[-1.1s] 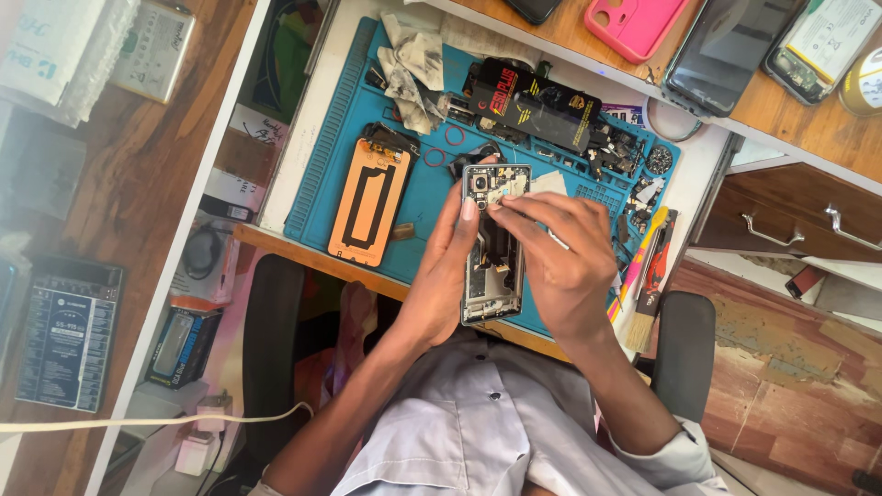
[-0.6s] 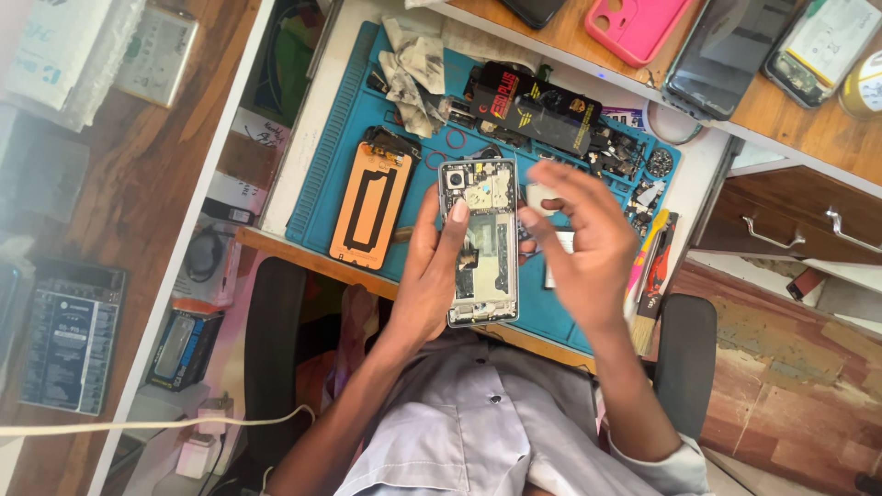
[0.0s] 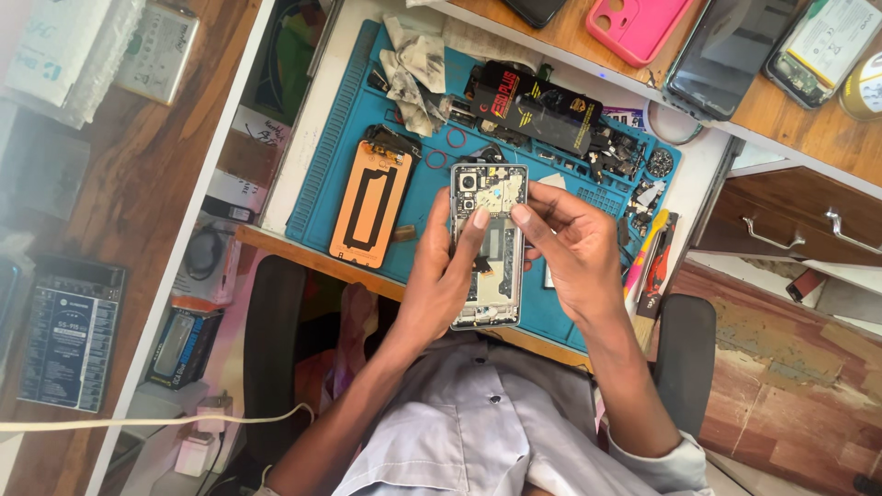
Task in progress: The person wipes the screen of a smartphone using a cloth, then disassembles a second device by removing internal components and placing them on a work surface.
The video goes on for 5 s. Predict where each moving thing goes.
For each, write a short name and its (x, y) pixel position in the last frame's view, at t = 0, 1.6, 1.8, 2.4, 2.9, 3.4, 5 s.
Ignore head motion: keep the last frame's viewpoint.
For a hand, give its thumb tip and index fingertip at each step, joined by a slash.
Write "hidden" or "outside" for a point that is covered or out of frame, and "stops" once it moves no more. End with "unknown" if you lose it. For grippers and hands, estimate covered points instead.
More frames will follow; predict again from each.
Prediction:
opened smartphone chassis with exposed board: (488, 245) (587, 294) (597, 269) (602, 235) (620, 234) (618, 233) (565, 268)
black smartphone with working screen: (11, 317) hidden hidden (488, 216) (493, 228) (466, 212) hidden
white charging cable: (165, 420) (165, 420) (210, 416) (344, 401) (457, 390) (449, 389) (153, 442)
right hand: (519, 214)/(515, 188) (667, 236)/(634, 198) (668, 219)/(639, 191) (657, 198)/(642, 183) (669, 200)/(651, 188) (667, 197)/(649, 185) (624, 205)/(592, 183)

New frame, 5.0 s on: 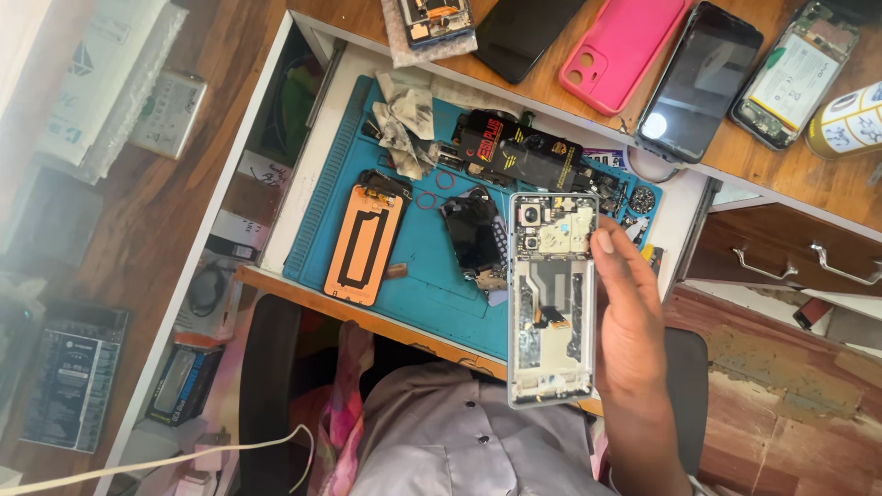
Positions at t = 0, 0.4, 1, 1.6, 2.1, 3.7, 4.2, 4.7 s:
opened smartphone chassis with exposed board: (553, 299) (564, 315) (540, 315) (524, 312) (506, 305) (598, 304) (563, 291) (559, 298)
right hand: (604, 241)/(576, 220) (625, 249)/(597, 218) (596, 260)/(576, 228) (566, 254)/(554, 230) (542, 252)/(527, 234) (646, 270)/(640, 258) (607, 251)/(598, 238) (601, 258)/(591, 244)

